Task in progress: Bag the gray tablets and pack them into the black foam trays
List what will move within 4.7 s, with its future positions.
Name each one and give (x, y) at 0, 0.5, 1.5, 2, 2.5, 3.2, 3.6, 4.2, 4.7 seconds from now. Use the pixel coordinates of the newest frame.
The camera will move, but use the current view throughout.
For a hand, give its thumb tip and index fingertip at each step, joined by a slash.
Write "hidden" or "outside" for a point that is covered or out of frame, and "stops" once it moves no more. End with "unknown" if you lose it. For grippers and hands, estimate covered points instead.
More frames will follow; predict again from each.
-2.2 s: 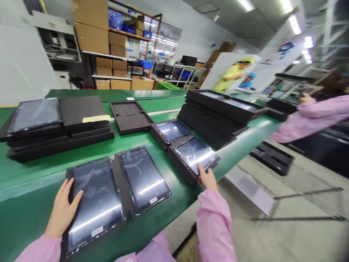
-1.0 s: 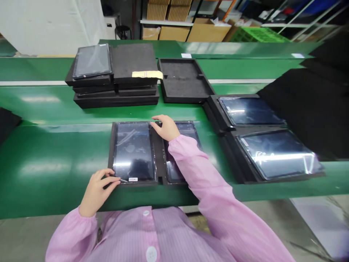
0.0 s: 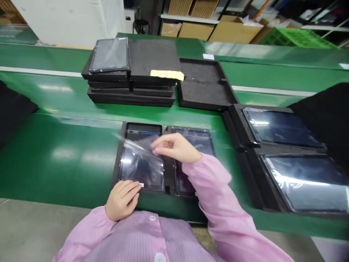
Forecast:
gray tablet in clear plastic sleeve: (194, 160) (194, 160) (194, 160) (194, 160) (194, 160) (194, 162) (185, 165) (142, 156) (139, 156)
left hand: (136, 191)/(142, 187) (140, 185)/(144, 183) (192, 196)/(196, 188) (180, 184)/(170, 157) (181, 185)/(168, 157) (184, 186)/(176, 163) (178, 187)/(160, 160) (128, 172)/(121, 157) (134, 158)/(130, 152)
right hand: (155, 150)/(153, 148) (191, 133)/(188, 126) (210, 141)/(210, 133) (195, 165)/(192, 163) unknown

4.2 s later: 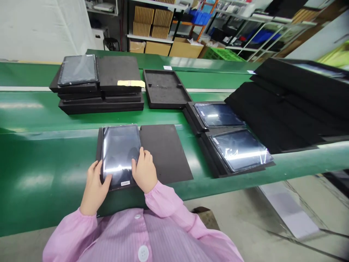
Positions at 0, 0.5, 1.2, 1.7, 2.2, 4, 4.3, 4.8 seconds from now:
gray tablet in clear plastic sleeve: hidden hidden (119, 114) (137, 164) (137, 153) (156, 139) (146, 137) (140, 141)
gray tablet in clear plastic sleeve: (121, 156) (118, 156) (123, 140) (136, 173) (129, 157) (145, 148) (137, 139) (133, 142)
left hand: (109, 172)/(101, 161) (112, 157)/(109, 155) (108, 156)/(100, 148) (79, 175)/(99, 159) (114, 105)/(133, 118) unknown
right hand: (135, 159)/(141, 148) (128, 164)/(131, 149) (134, 151)/(150, 132) (144, 169)/(150, 162) (140, 212)/(145, 177) (149, 190)/(161, 186) (139, 176)/(145, 173) (136, 190)/(154, 188)

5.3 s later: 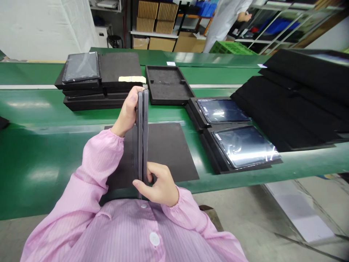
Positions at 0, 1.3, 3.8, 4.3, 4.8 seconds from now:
gray tablet in clear plastic sleeve: (145, 138) (138, 161) (140, 134) (147, 132) (149, 150)
gray tablet in clear plastic sleeve: (139, 140) (131, 161) (132, 138) (137, 135) (138, 153)
left hand: (132, 84)/(142, 100) (122, 109)/(136, 116) (114, 94)/(128, 90) (123, 93)/(132, 91) (142, 138)/(143, 97)
right hand: (136, 178)/(156, 183) (122, 167)/(136, 141) (149, 165)/(140, 146) (157, 156)/(147, 145) (149, 146)/(148, 120)

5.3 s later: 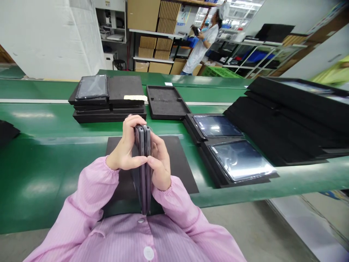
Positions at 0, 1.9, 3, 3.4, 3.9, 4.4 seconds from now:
gray tablet in clear plastic sleeve: (148, 169) (121, 152) (127, 147) (127, 151) (186, 154) (167, 152)
gray tablet in clear plastic sleeve: (141, 171) hidden hidden hidden (125, 154) (122, 153)
left hand: (149, 162)/(147, 125) (110, 171)/(125, 142) (123, 167)/(122, 159) (122, 167)/(121, 161) (118, 159)/(118, 159) (117, 159)/(116, 159)

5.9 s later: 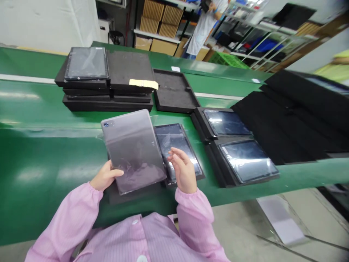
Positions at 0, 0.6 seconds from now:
gray tablet in clear plastic sleeve: (134, 151) (146, 153)
left hand: (124, 173)/(124, 161) (121, 163)/(125, 151)
right hand: (171, 155)/(170, 151) (147, 179)/(151, 164)

